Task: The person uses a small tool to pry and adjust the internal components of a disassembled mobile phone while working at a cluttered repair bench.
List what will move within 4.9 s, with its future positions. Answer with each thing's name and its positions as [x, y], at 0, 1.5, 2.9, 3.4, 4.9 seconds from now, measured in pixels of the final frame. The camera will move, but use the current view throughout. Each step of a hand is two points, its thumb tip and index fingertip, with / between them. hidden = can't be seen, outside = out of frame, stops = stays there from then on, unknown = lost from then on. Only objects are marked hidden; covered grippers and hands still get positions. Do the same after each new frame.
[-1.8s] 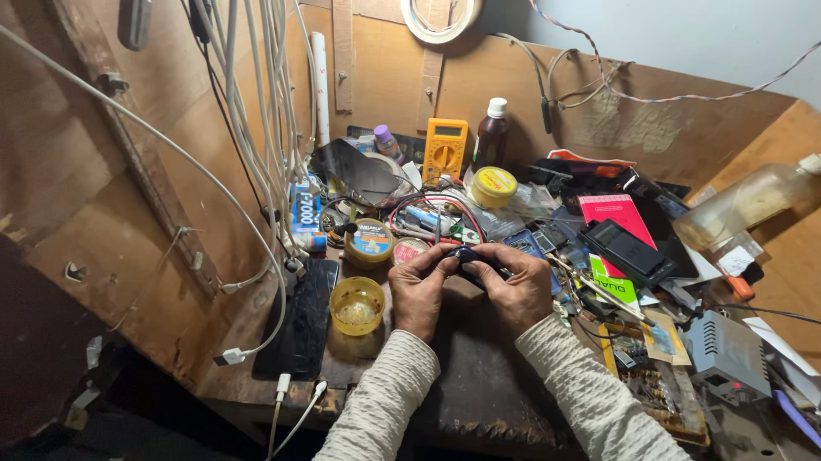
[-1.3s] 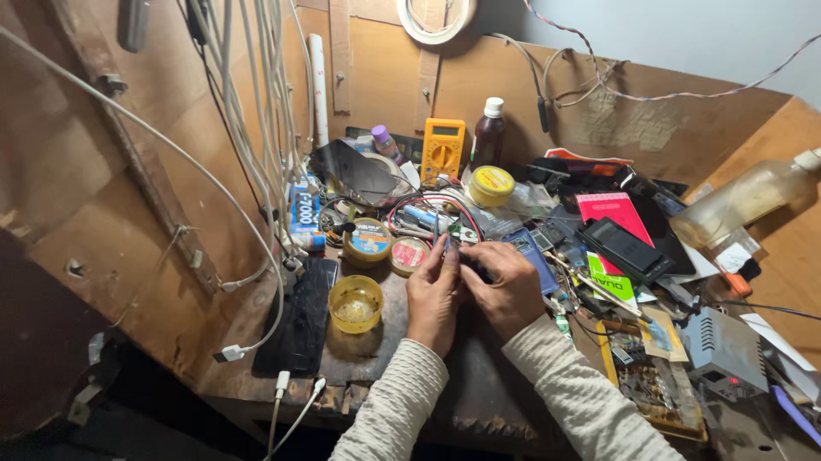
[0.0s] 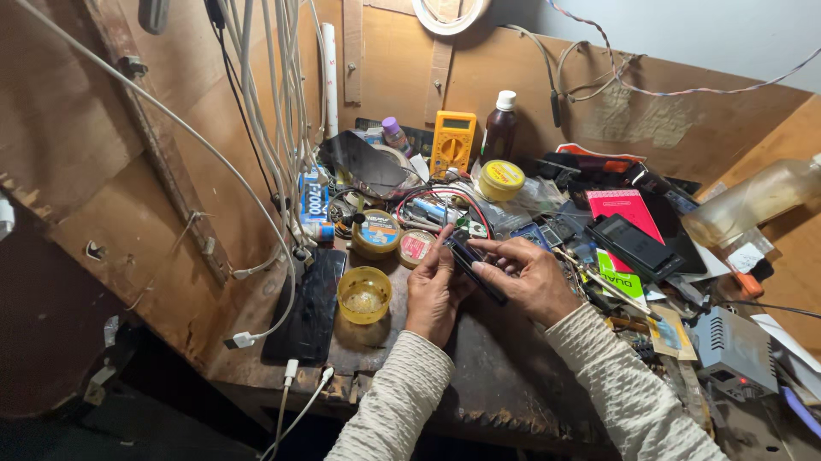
right hand: [479, 270]/[475, 244] [493, 252]/[487, 231] [466, 283]/[462, 248] [466, 292]/[463, 252] [473, 290]/[463, 249]

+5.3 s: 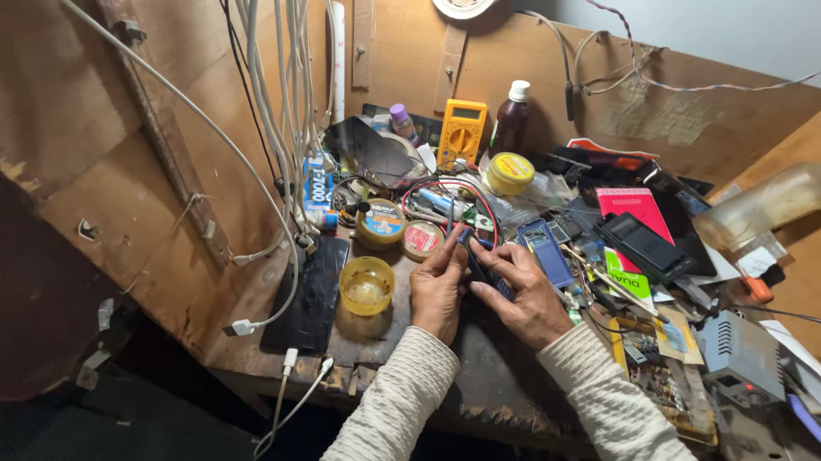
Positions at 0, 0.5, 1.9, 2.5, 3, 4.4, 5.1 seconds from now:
dark blue keypad phone: [482, 266] [483, 257] [489, 268] [490, 271] [488, 273] [524, 276] [507, 287]
left hand: [462, 248]/[462, 226] [469, 248]/[468, 235] [468, 257]/[470, 243] [475, 264]/[475, 243] [470, 261]/[464, 249] [507, 283]/[517, 271] [495, 287]/[501, 285]
right hand: [476, 290]/[474, 244] [485, 272]/[488, 255] [504, 279]/[506, 261] [506, 278]/[508, 262] [506, 280]/[505, 268] [529, 280]/[532, 265] [508, 297]/[510, 282]

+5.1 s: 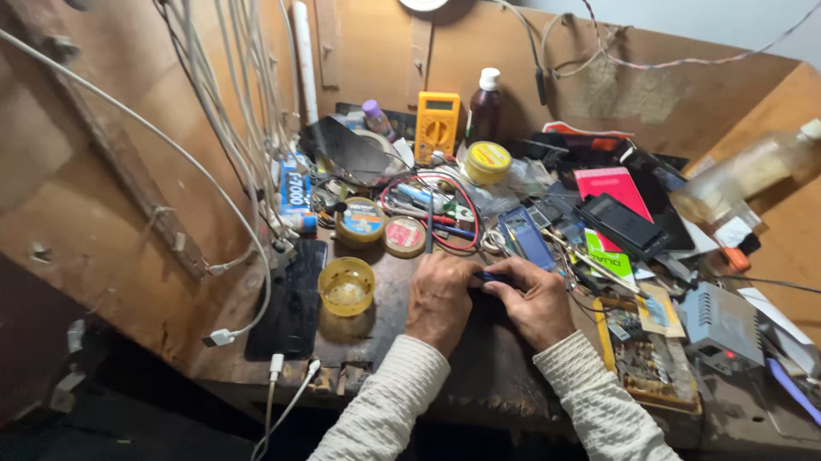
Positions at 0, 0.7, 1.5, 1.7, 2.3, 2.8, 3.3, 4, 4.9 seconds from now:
dark blue keypad phone: [485, 275] [469, 276] [461, 267] [463, 264] [490, 248] [482, 259] [478, 277] [469, 275] [463, 270]
left hand: [472, 276]/[479, 274] [445, 278]/[456, 265] [435, 279]/[453, 252] [429, 275]/[443, 249] [470, 257]/[467, 240] [460, 263]/[434, 209] [461, 279]/[462, 263] [451, 277]/[449, 261] [452, 260]/[441, 236]
right hand: [487, 285]/[489, 270] [473, 284]/[474, 269] [467, 274]/[470, 260] [469, 274]/[473, 256] [486, 249]/[504, 224] [499, 268]/[504, 256] [490, 290]/[494, 273] [489, 287]/[494, 270] [493, 281]/[485, 282]

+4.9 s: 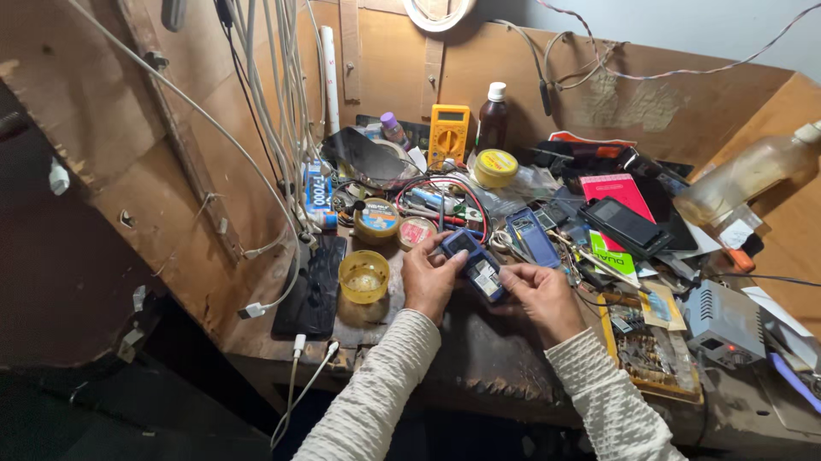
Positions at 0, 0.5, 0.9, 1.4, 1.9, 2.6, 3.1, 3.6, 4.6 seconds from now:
silver tweezers: hidden hidden hidden [537, 258] [529, 260] [523, 260] [500, 249] [509, 253] [526, 261]
left hand: [464, 255]/[454, 234] [472, 264]/[473, 251] [459, 267]/[455, 243] [479, 287]/[461, 254] [473, 292]/[459, 257] stops
right hand: [502, 275]/[495, 276] [483, 270]/[486, 296] [515, 268]/[518, 284] [522, 287]/[529, 286] [559, 279]/[557, 267] [538, 280]/[555, 278] [499, 253]/[503, 249] [467, 246]/[467, 241] [564, 278]/[569, 271]

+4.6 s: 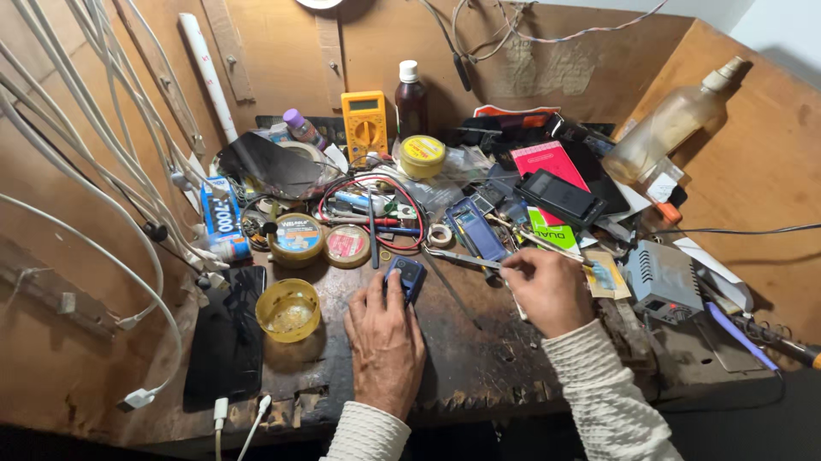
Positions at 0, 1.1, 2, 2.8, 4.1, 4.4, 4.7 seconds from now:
blue phone back cover: [476, 229] [472, 228] [494, 207] [478, 181] stops
silver tweezers: [464, 259] [471, 234] [486, 215] [470, 206] [467, 215] stops
right hand: [506, 270]/[510, 261] [471, 257]/[507, 229] [494, 237]/[503, 247] [481, 199]/[498, 193] [451, 254]/[463, 250] [462, 253]/[470, 253] [474, 260]/[476, 260]

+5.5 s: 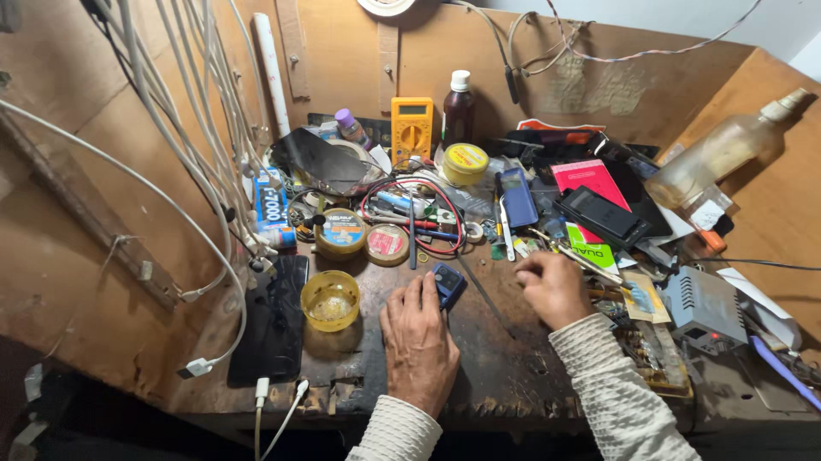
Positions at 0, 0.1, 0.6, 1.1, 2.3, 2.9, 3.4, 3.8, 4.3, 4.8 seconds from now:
dark blue keypad phone: [443, 289] [444, 289] [443, 289] [441, 288] [434, 277] [461, 279] [457, 290] stops
thin dark metal pry tool: [486, 298] [486, 298] [486, 298] [486, 298] [481, 271] hidden hidden hidden hidden hidden
left hand: [437, 317]/[426, 273] [435, 323]/[425, 275] [437, 321]/[426, 275] [436, 323]/[425, 275] [445, 294]/[416, 287] [434, 262]/[443, 264] [452, 286]/[452, 268] stops
right hand: [519, 274]/[518, 268] [520, 273]/[519, 266] [499, 262]/[504, 259] [507, 261]/[509, 254] [498, 271]/[502, 273] [486, 283]/[488, 286] [479, 266]/[477, 268] [468, 271]/[466, 271] [469, 274]/[465, 271] [476, 275]/[471, 269]

